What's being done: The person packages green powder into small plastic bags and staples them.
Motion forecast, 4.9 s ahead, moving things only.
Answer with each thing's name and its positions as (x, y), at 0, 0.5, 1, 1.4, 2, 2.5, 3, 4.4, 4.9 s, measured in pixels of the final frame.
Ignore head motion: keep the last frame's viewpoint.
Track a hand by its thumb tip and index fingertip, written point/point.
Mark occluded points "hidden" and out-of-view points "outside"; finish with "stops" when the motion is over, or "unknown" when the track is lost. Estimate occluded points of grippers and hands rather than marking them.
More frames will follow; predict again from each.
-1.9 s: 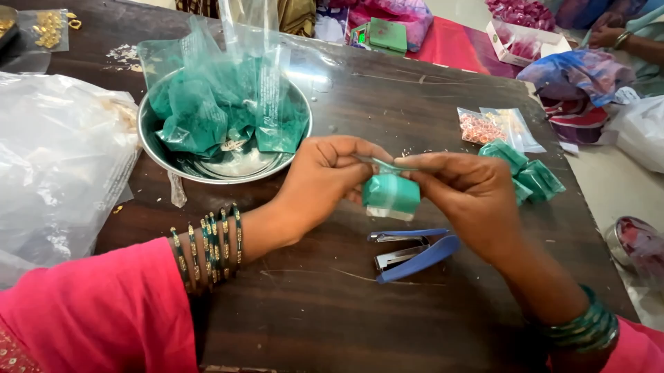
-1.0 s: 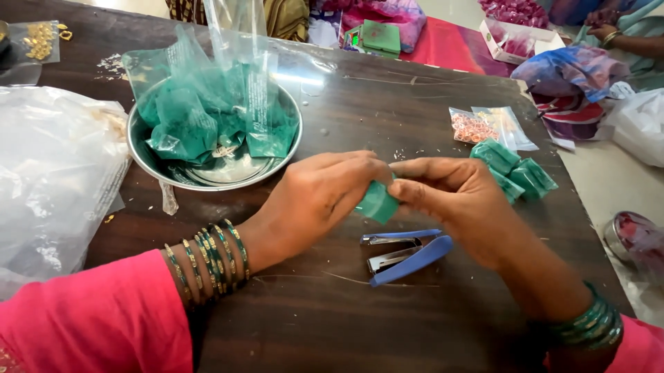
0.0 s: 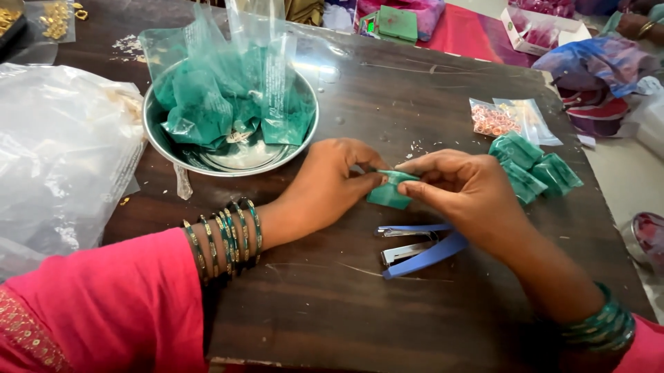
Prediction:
left hand: (379, 178)/(384, 169) (382, 179)/(384, 165) (381, 173)/(375, 167) (384, 171)/(374, 167) (382, 179)/(378, 172) (373, 171)/(381, 163) (366, 181)/(377, 175) (385, 171)/(389, 157) (385, 174)/(384, 165)
right hand: (409, 188)/(400, 172) (407, 184)/(404, 173) (405, 195)/(399, 173) (404, 186)/(400, 170) (402, 189)/(396, 171) (404, 187)/(406, 172) (408, 194)/(398, 180) (409, 173)/(406, 166) (403, 188)/(400, 176)

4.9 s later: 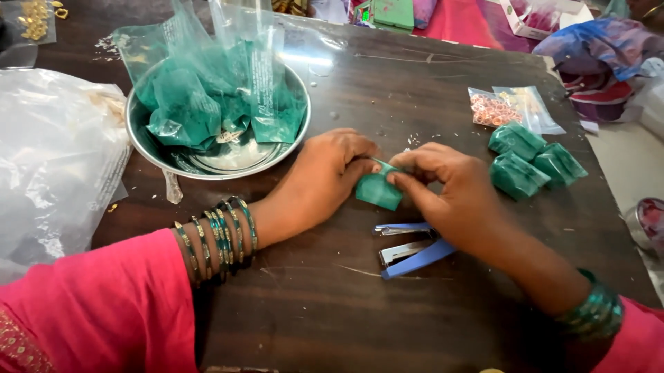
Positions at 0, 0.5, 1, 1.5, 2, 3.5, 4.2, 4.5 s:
small plastic bag of green powder: (379, 188) (375, 186) (374, 183) (379, 181) (370, 181) (380, 170) (380, 175) (378, 180)
left hand: (375, 167)/(375, 158) (360, 168)/(370, 159) (365, 166)/(365, 159) (368, 166)/(367, 161) (365, 160)/(366, 162) (380, 147)/(392, 144) (387, 139)/(397, 126) (377, 137)/(392, 131)
right hand: (394, 181)/(391, 169) (398, 183)/(387, 167) (396, 180)/(387, 167) (398, 171)/(391, 161) (391, 188)/(388, 156) (412, 149)/(403, 127) (414, 149)/(410, 123) (417, 149)/(417, 134)

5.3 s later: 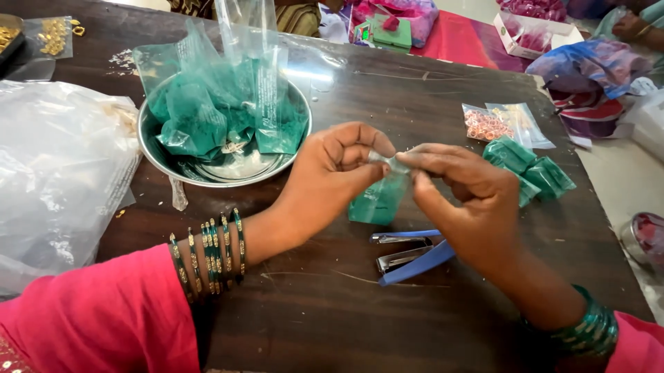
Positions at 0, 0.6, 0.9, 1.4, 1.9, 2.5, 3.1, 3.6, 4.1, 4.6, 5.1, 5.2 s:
left hand: (384, 170)/(390, 155) (386, 169)/(390, 153) (388, 163)/(396, 155) (371, 165)/(385, 165) (376, 174)/(382, 166) (380, 172)/(384, 159) (373, 166)/(385, 161) (375, 166)/(384, 168) (376, 177)/(392, 157) (377, 169)/(384, 164) (376, 163)/(386, 154) (371, 164)/(385, 155)
right hand: (419, 180)/(409, 158) (408, 177)/(403, 158) (412, 175)/(407, 162) (416, 178)/(405, 169) (412, 190)/(395, 168) (403, 176)/(395, 165) (418, 177)/(399, 167) (405, 179)/(400, 153) (408, 174)/(405, 165) (393, 185)/(390, 156) (405, 175)/(402, 158) (406, 175)/(400, 158)

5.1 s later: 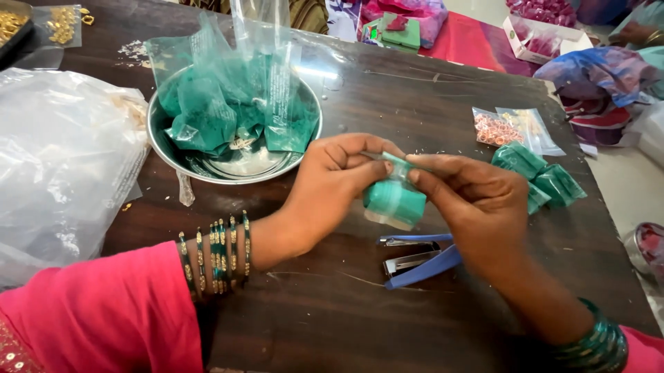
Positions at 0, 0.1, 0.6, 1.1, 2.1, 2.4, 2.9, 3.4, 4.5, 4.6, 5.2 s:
small plastic bag of green powder: (394, 197) (393, 196) (392, 197) (392, 189) (394, 193) (400, 189) (403, 184) (402, 180) (391, 205) stops
left hand: (389, 164)/(399, 155) (384, 165)/(398, 157) (373, 162)/(393, 168) (389, 167)/(396, 150) (382, 168)/(393, 161) (381, 166)/(395, 160) (374, 163)/(391, 157) (392, 163)/(399, 160) (390, 192)/(389, 175) (389, 191)/(387, 175) (385, 187)/(385, 184)
right hand: (418, 177)/(415, 160) (419, 177)/(414, 160) (426, 190)/(410, 175) (416, 186)/(405, 167) (419, 187)/(406, 165) (426, 178)/(415, 163) (433, 183)/(427, 160) (432, 178)/(424, 158) (409, 199)/(408, 193) (406, 197)/(405, 194) (411, 205)/(401, 193)

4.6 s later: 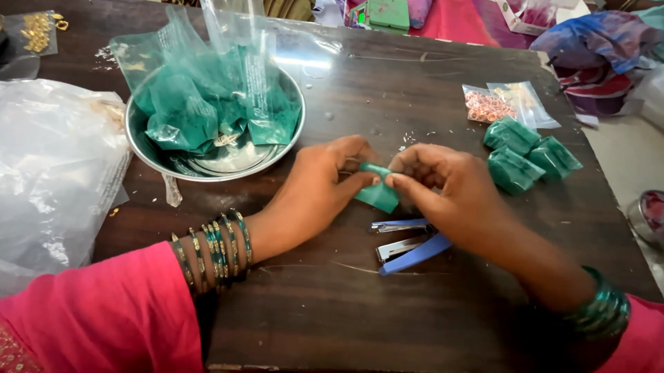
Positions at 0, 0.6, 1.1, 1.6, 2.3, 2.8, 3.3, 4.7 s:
blue stapler: (412, 247) (412, 247) (412, 247) (412, 247) (412, 247) (412, 247) (412, 247) (421, 189)
right hand: (394, 183)/(393, 180) (399, 190)/(389, 179) (392, 183)/(388, 169) (388, 189)/(388, 173) (393, 176)/(393, 166) (390, 185)/(395, 171) (390, 188)/(392, 175) (439, 226)/(427, 163)

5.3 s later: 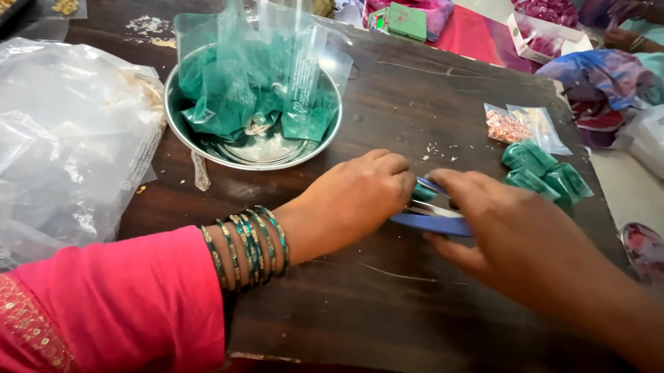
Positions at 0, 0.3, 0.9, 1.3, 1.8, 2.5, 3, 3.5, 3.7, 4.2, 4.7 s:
small plastic bag of green powder: (420, 192) (418, 197) (420, 194) (409, 203) (404, 169) (401, 180) (402, 178) (398, 172) (389, 171) (374, 167) (377, 171)
blue stapler: (436, 212) (440, 215) (440, 213) (450, 206) (446, 208) (438, 209) (436, 207) (436, 207) (432, 206) (419, 229) (416, 230)
left hand: (392, 197)/(397, 189) (388, 197)/(397, 189) (395, 197)/(397, 190) (398, 194)/(411, 182) (421, 193)/(421, 168) (419, 217)/(420, 189) (420, 212)/(417, 187) (404, 162)/(408, 153) (398, 160)/(404, 151) (364, 133)/(395, 145) (373, 133)/(409, 171)
right hand: (440, 245)/(444, 177) (446, 250)/(441, 182) (444, 243)/(437, 187) (442, 228)/(446, 184) (437, 215)/(417, 194) (428, 231)/(415, 197) (426, 227)/(414, 204) (415, 229)/(414, 190) (409, 232)/(413, 185) (404, 254)/(415, 198) (426, 224)/(427, 187)

